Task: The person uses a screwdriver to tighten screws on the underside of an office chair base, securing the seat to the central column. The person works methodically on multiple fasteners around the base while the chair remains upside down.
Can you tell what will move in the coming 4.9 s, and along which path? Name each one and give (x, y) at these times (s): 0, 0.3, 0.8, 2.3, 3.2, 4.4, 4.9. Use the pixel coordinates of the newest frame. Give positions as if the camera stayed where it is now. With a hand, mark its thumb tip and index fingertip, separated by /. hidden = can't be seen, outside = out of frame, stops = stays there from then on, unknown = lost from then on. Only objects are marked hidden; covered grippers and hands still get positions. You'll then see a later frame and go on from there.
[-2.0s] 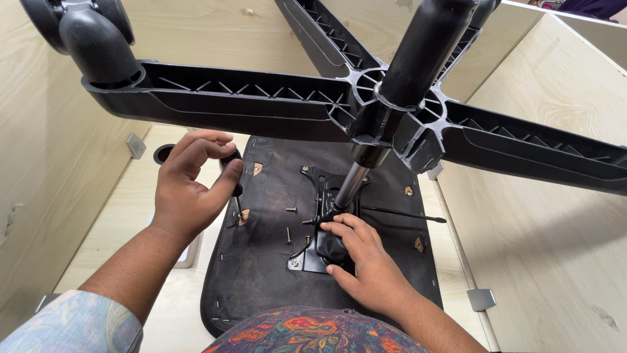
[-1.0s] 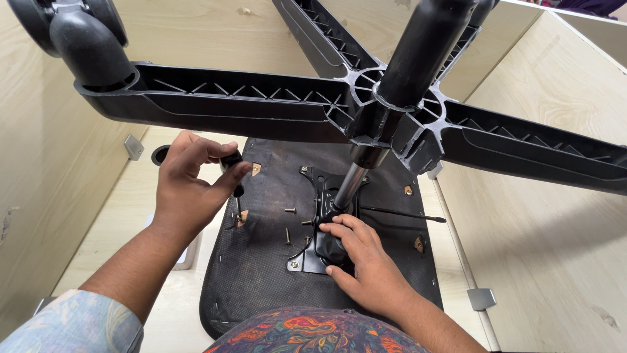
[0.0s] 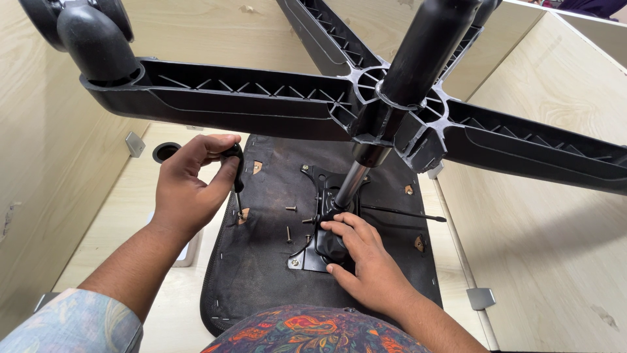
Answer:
left hand: (239, 164)/(235, 147) (245, 166)/(227, 152) (248, 169)/(233, 149) (253, 163)/(242, 147) (242, 160)/(245, 144) (252, 157)/(238, 151) (257, 162)/(242, 154)

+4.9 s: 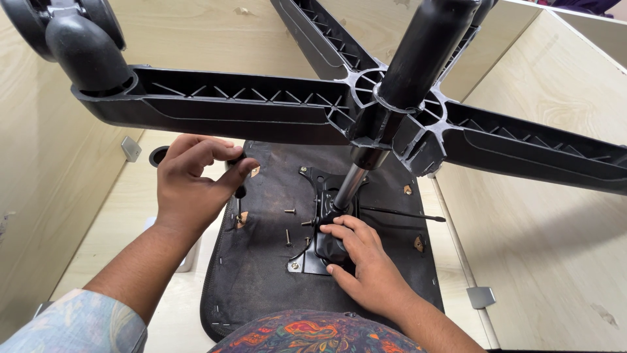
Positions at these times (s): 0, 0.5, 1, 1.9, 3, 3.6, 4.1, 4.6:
left hand: (254, 165)/(238, 158) (243, 165)/(235, 158) (235, 165)/(224, 162) (248, 172)/(233, 158) (245, 166)/(223, 151) (248, 169)/(227, 152) (252, 173)/(238, 150) (248, 172)/(235, 149)

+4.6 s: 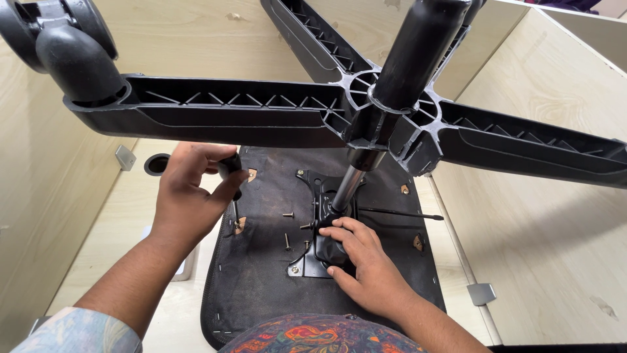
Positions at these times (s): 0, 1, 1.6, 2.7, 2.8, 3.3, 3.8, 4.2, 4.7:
left hand: (245, 177)/(231, 154) (238, 169)/(237, 154) (239, 167)/(225, 161) (242, 168)/(231, 162) (239, 171)/(234, 160) (249, 171)/(236, 167) (245, 168)/(231, 161) (236, 164)/(234, 152) (240, 164)/(240, 150)

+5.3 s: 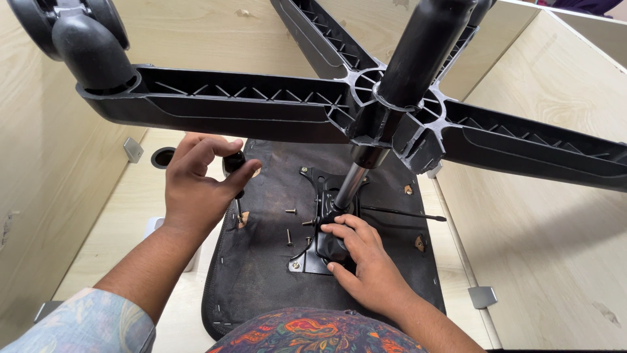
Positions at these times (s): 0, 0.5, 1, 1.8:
black-handled screwdriver: (237, 182) (238, 183) (242, 183) (251, 184)
left hand: (259, 167)/(241, 150) (253, 168)/(227, 157) (249, 172)/(239, 160) (259, 197)/(247, 168)

